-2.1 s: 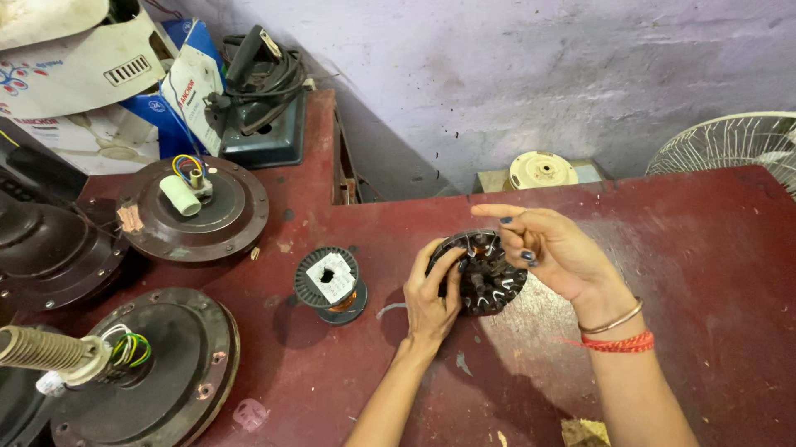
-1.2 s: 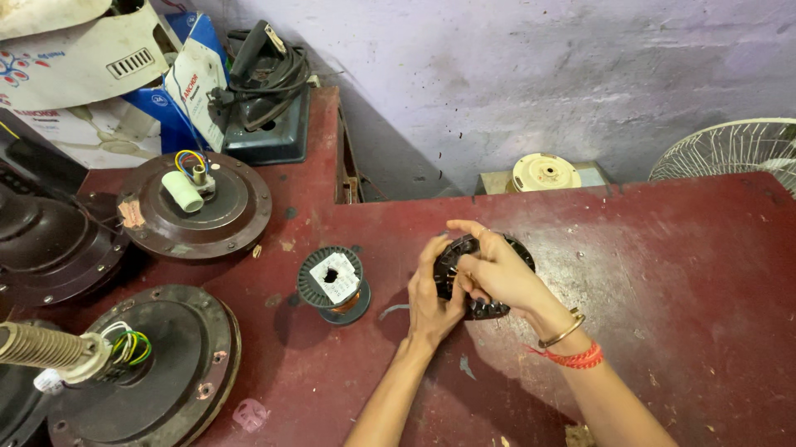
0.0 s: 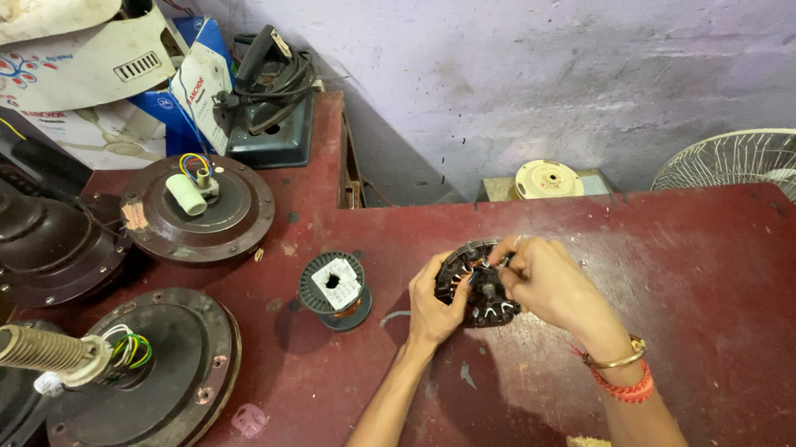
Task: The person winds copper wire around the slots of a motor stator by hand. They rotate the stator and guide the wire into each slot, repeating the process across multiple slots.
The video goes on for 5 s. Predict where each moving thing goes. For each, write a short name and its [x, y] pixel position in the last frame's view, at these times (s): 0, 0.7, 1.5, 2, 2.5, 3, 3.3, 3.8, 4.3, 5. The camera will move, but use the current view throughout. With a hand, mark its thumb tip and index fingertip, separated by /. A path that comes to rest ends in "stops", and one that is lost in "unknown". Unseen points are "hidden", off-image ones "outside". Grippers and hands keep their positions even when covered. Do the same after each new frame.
right hand: [508, 278]/[499, 270] [553, 280]/[531, 267] [547, 277]/[532, 289] [549, 231]/[510, 224] [520, 232]/[491, 210] [498, 229]/[476, 207] [487, 233]/[466, 206] [487, 236]/[468, 204] [487, 239]/[470, 209] [470, 277]/[450, 237]

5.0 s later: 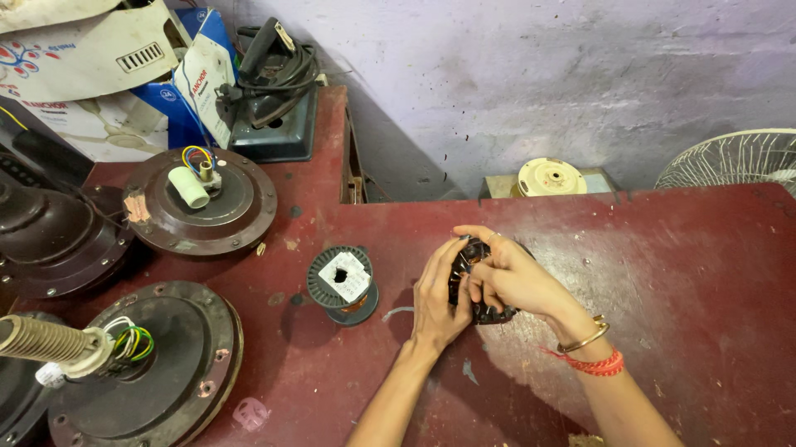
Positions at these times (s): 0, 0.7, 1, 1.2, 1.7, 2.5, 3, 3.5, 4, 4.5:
left hand: [464, 274]/[462, 241] [474, 273]/[458, 241] [476, 274]/[462, 248] [472, 274]/[460, 243] [470, 273]/[458, 243] [464, 281]/[473, 267] [466, 280]/[474, 270] [468, 281]/[475, 270] [468, 280]/[473, 270] [469, 275]/[467, 257]
right hand: [476, 275]/[456, 234] [481, 279]/[476, 287] [497, 293]/[486, 295] [502, 306]/[488, 306] [518, 304]/[503, 300] [531, 321]/[519, 311] [565, 340]/[517, 326] [591, 338]/[533, 303] [670, 346]/[594, 308] [600, 222]/[568, 214]

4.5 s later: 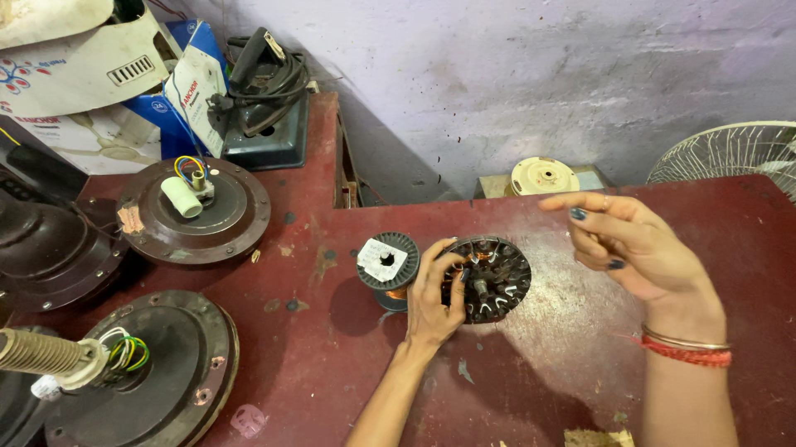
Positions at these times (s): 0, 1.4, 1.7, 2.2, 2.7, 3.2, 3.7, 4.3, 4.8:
spool of copper wire: [389, 271] [313, 274] [302, 258] [319, 214] [309, 232] [334, 241] [310, 272] stops
left hand: [459, 274]/[457, 256] [262, 273]/[247, 264] [301, 246]/[277, 224] [343, 252]/[337, 222] [308, 247]/[267, 239] [346, 272]/[310, 244] [278, 278]/[237, 226] [469, 273]/[472, 242] [460, 276]/[475, 246]
right hand: [583, 216]/[552, 210] [509, 250]/[537, 262] [511, 251]/[509, 245] [511, 251]/[535, 263] [513, 250]/[540, 260] [515, 251]/[543, 260] [519, 249]/[519, 243] [518, 251]/[505, 231] [558, 276]/[547, 252]

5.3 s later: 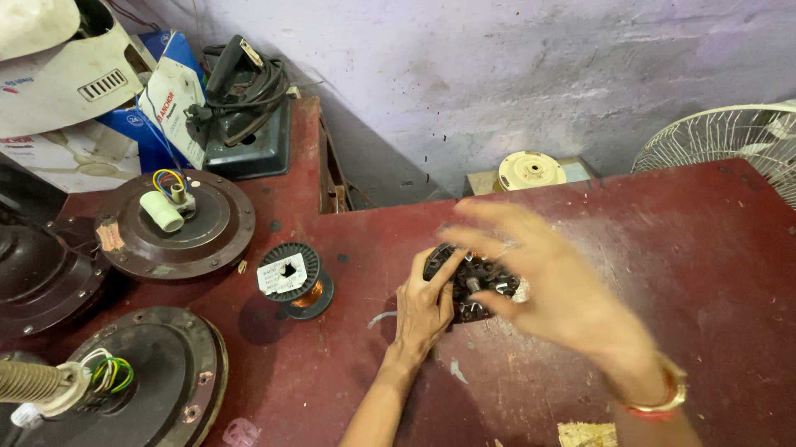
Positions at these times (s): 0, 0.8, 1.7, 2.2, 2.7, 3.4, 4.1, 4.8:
left hand: [446, 279]/[461, 252] [447, 274]/[444, 249] [446, 280]/[463, 258] [445, 278]/[459, 257] [444, 281]/[460, 256] [443, 283]/[460, 258] [443, 280]/[461, 255] [446, 277]/[439, 248]
right hand: [478, 299]/[448, 238] [499, 249]/[498, 240] [489, 232]/[495, 233] [472, 232]/[454, 220] [472, 222]/[473, 219] [459, 230]/[462, 230] [475, 227]/[473, 217] [465, 232]/[467, 228]

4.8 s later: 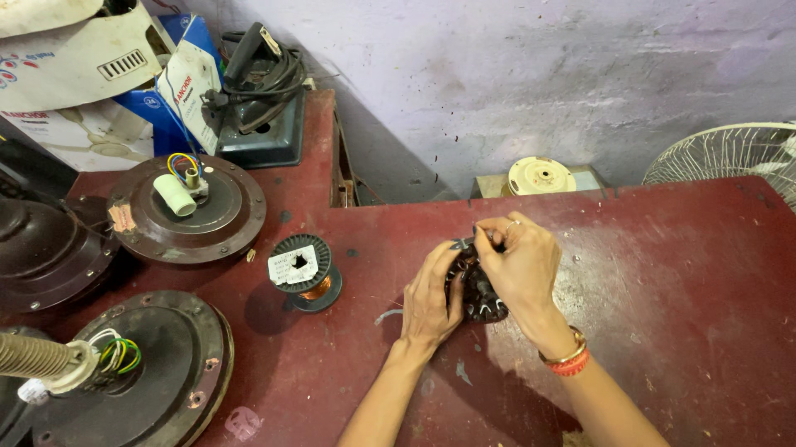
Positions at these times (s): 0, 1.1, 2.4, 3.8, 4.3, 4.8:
right hand: [481, 231]/[483, 227] [469, 268]/[461, 259] [484, 228]/[482, 221] [461, 255]/[457, 245] [486, 277]/[473, 262] [485, 252]/[486, 242]

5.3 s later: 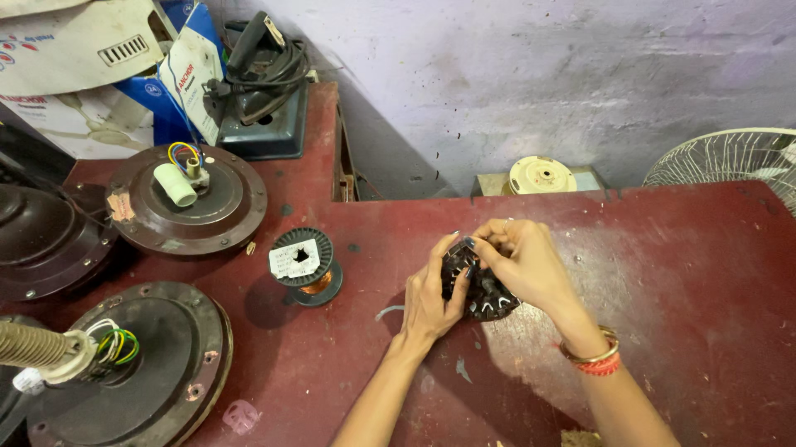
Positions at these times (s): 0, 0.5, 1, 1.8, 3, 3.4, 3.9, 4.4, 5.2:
left hand: [465, 269]/[452, 233] [465, 269]/[447, 230] [466, 271]/[461, 238] [466, 270]/[456, 235] [462, 282]/[460, 241] [467, 279]/[466, 250] [469, 279]/[471, 258] [469, 278]/[470, 256] [468, 272]/[457, 248]
right hand: [478, 243]/[472, 243] [517, 218]/[495, 188] [514, 208]/[489, 192] [510, 209]/[498, 194] [449, 251]/[446, 243] [454, 256]/[447, 242] [469, 259]/[454, 249] [487, 277]/[477, 266] [532, 259]/[519, 278]

